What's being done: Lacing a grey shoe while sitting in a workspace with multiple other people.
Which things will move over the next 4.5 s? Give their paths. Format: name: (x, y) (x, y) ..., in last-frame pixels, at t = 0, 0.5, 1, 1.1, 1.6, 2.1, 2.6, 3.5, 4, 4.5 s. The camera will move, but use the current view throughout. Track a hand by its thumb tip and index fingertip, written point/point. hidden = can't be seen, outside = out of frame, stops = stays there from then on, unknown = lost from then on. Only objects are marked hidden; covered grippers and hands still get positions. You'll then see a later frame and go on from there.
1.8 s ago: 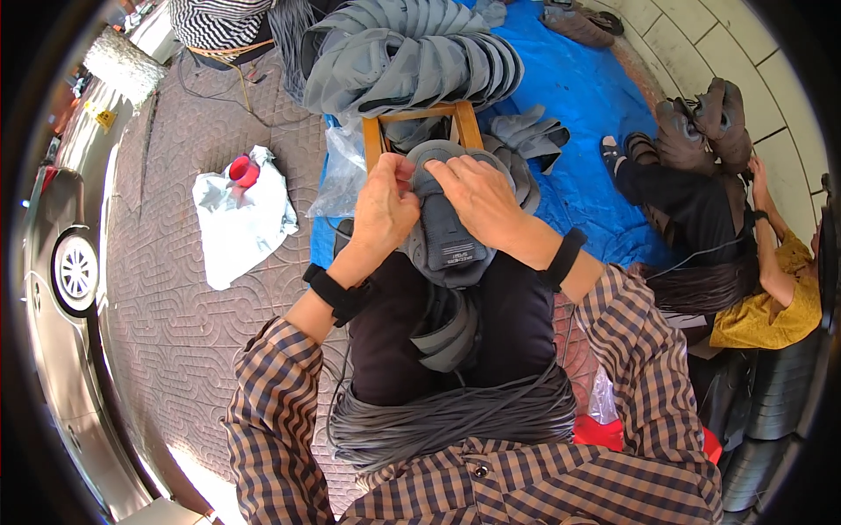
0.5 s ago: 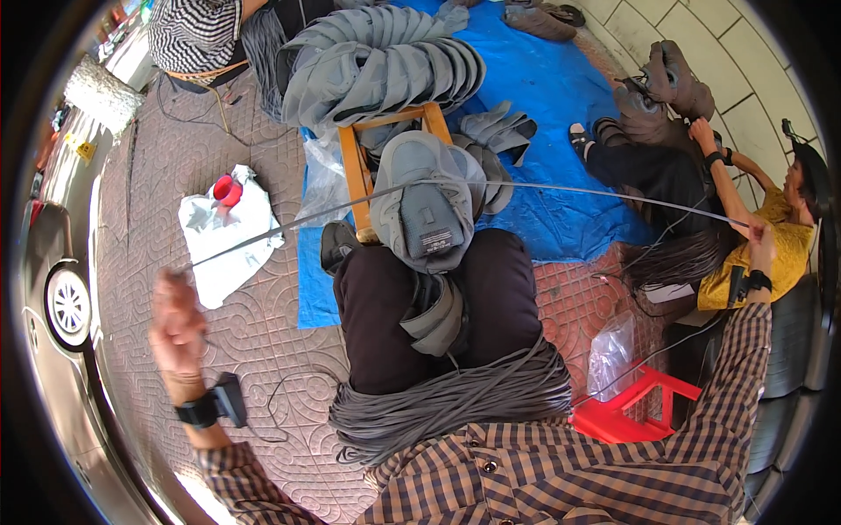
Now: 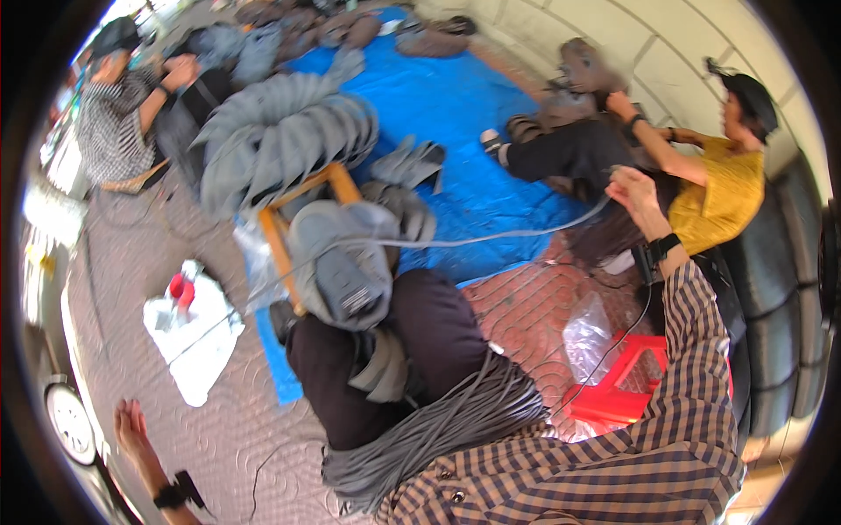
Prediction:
grey shoe upper: (342, 262) (343, 266) (335, 270) (340, 264) (345, 267) (337, 270) (332, 279) (339, 281) (337, 272) (332, 262)
grey shoelace: (344, 241) (333, 257) (318, 262) (325, 253) (334, 252) (316, 261) (308, 268) (311, 262) (318, 254) (327, 254)
left hand: (119, 415)/(120, 403) (107, 444)/(111, 442) (200, 314)/(205, 310) (247, 296)/(256, 298) (325, 259)/(333, 264) (294, 282)/(304, 278) (296, 278)/(296, 275) (298, 267)/(298, 264) (312, 268)/(301, 261) (297, 285)/(298, 279)
right hand: (617, 175)/(613, 171) (348, 237)/(348, 229) (346, 236)/(341, 223) (347, 235)/(338, 223) (335, 239)/(326, 224) (334, 251)/(329, 242) (311, 243)/(295, 224) (314, 248)/(306, 222) (329, 234)/(322, 219) (343, 305)/(330, 289)

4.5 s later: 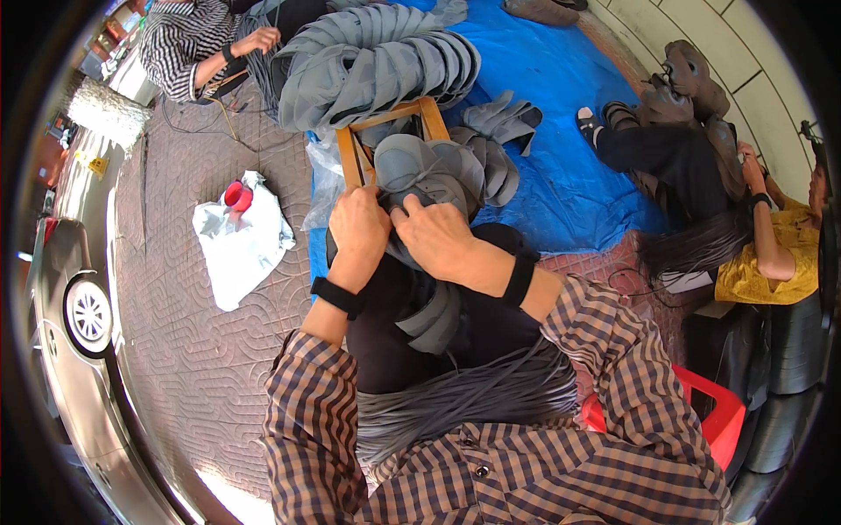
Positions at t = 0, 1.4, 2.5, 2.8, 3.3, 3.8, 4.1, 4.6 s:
grey shoelace: (410, 182) (419, 177) (418, 182) (421, 180) (429, 198) (425, 196) (417, 188) (427, 158)
left hand: (370, 207)/(372, 201) (433, 206)/(423, 201) (431, 203)/(421, 202) (443, 196)/(432, 196) (437, 200)/(438, 208) (475, 250)/(471, 253) (416, 191)/(421, 194) (425, 148)/(433, 158)
right hand: (414, 238)/(404, 218) (450, 189)/(439, 183) (451, 191)/(443, 184) (452, 190)/(437, 183) (455, 201)/(440, 188) (456, 184)/(444, 176) (427, 192)/(419, 181) (433, 143)/(432, 137)

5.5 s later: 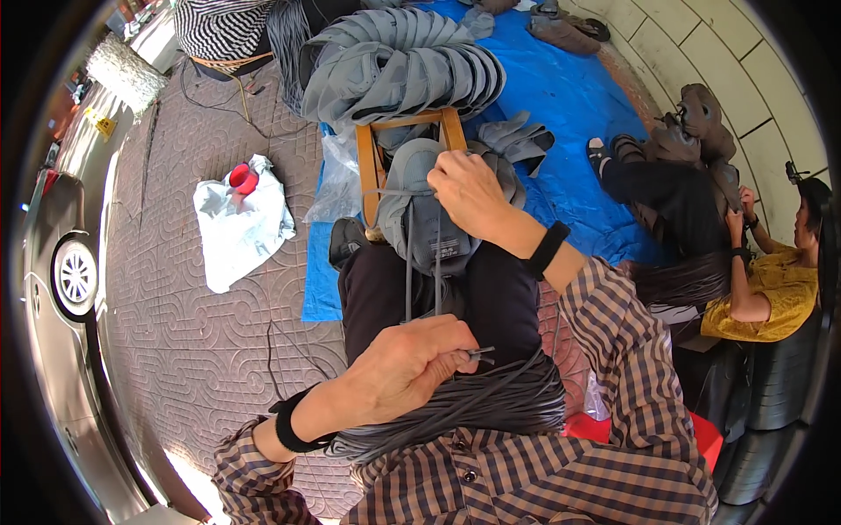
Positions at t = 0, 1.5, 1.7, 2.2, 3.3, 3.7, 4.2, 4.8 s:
grey shoe upper: (427, 206) (427, 205) (424, 206) (435, 196) (426, 198) (416, 203) (446, 191) (427, 187)
grey shoelace: (420, 210) (426, 199) (414, 201) (425, 186) (432, 208) (415, 227) (544, 418) outside
left hand: (468, 355)/(468, 358) (273, 278)/(285, 296) (344, 210)/(340, 204) (400, 195)/(395, 184) (388, 492)/(401, 498) (382, 495)/(394, 495) outside unknown
right hand: (440, 192)/(441, 187) (441, 172)/(447, 152) (438, 179)/(444, 152) (463, 173)/(446, 165) (448, 192)/(442, 176) (436, 200)/(424, 178) (418, 136)/(428, 119) (419, 131)/(434, 125)

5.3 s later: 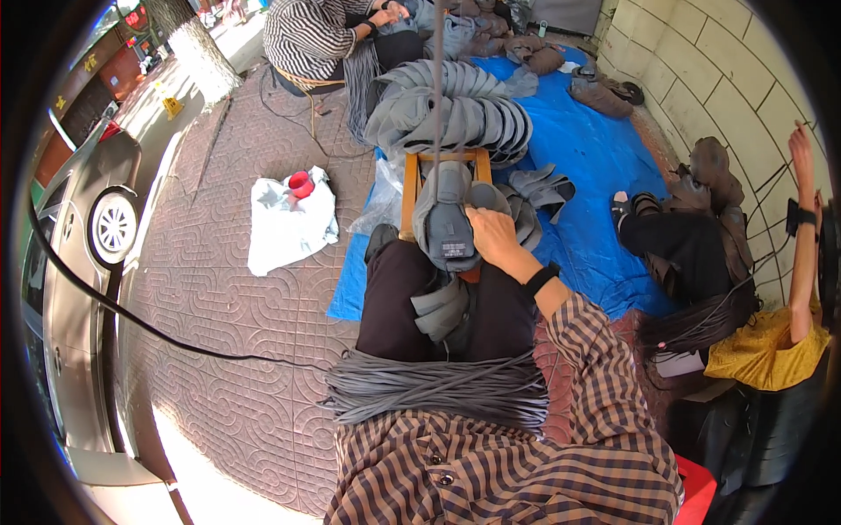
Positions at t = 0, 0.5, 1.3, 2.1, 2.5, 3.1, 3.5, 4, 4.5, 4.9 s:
grey shoelace: (438, 184) (413, 186) (411, 213) (436, 193) (437, 187) (444, 188) (454, 206) (446, 194) (446, 194) (452, 190)
left hand: (42, 333)/(74, 308) (98, 272)/(127, 264) (137, 259)/(160, 260) (144, 284)/(164, 284) (132, 287)/(150, 286) (151, 286)/(163, 288) (253, 296)/(253, 281) (428, 201)/(425, 201) (436, 212)/(438, 199) (419, 214)/(415, 217)
right hand: (468, 226)/(472, 211) (443, 197)/(436, 189) (469, 196)/(472, 183) (453, 177)/(467, 175) (470, 165)/(467, 158) (474, 184)/(467, 182) (566, 336)/(562, 332) (485, 198)/(487, 191) (476, 202)/(483, 196) (479, 220)/(485, 217)

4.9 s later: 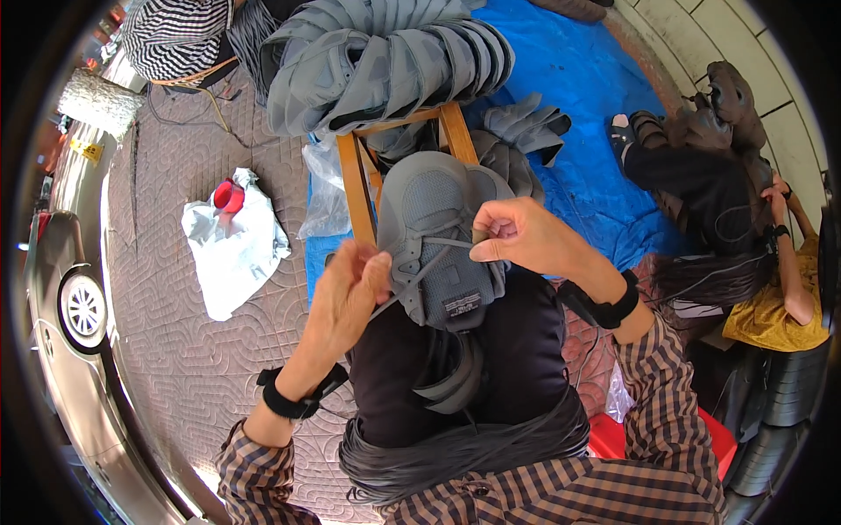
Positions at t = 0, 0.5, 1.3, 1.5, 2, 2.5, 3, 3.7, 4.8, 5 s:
grey shoelace: (438, 241) (435, 247) (441, 249) (448, 236) (430, 219) (454, 245) (440, 245) (441, 245) (441, 261) (435, 257)
left hand: (386, 260)/(379, 257) (361, 277)/(368, 296) (368, 282)/(366, 259) (316, 309)/(320, 309) (315, 428)/(320, 429) (311, 390)/(310, 394) (385, 238)/(379, 229) (402, 243)/(407, 224) (409, 270)/(406, 247) (397, 261)/(398, 237)
right hand: (482, 241)/(489, 232) (484, 247)/(488, 237) (496, 244)/(492, 237) (556, 238)/(549, 232) (588, 367)/(586, 364) (502, 216)/(497, 197) (465, 224)/(467, 190) (459, 229)/(467, 198) (480, 249)/(470, 240) (474, 251)/(470, 245)

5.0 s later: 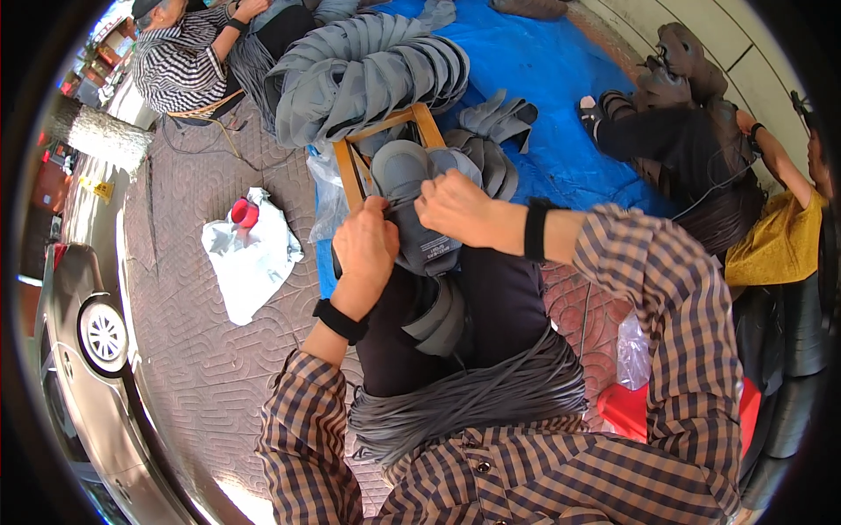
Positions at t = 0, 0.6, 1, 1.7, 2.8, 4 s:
grey shoelace: (403, 202) (399, 203) (406, 213) (426, 208) (403, 211) (416, 202)
left hand: (384, 223)/(383, 204) (374, 221)/(375, 207) (382, 227)/(379, 214) (391, 214)/(387, 204) (214, 312)/(219, 309) (385, 221)/(382, 215)
right hand: (447, 212)/(442, 208) (403, 225)/(408, 216) (440, 339)/(445, 331) (714, 219)/(713, 228) (436, 203)/(435, 195) (454, 197)/(453, 195)

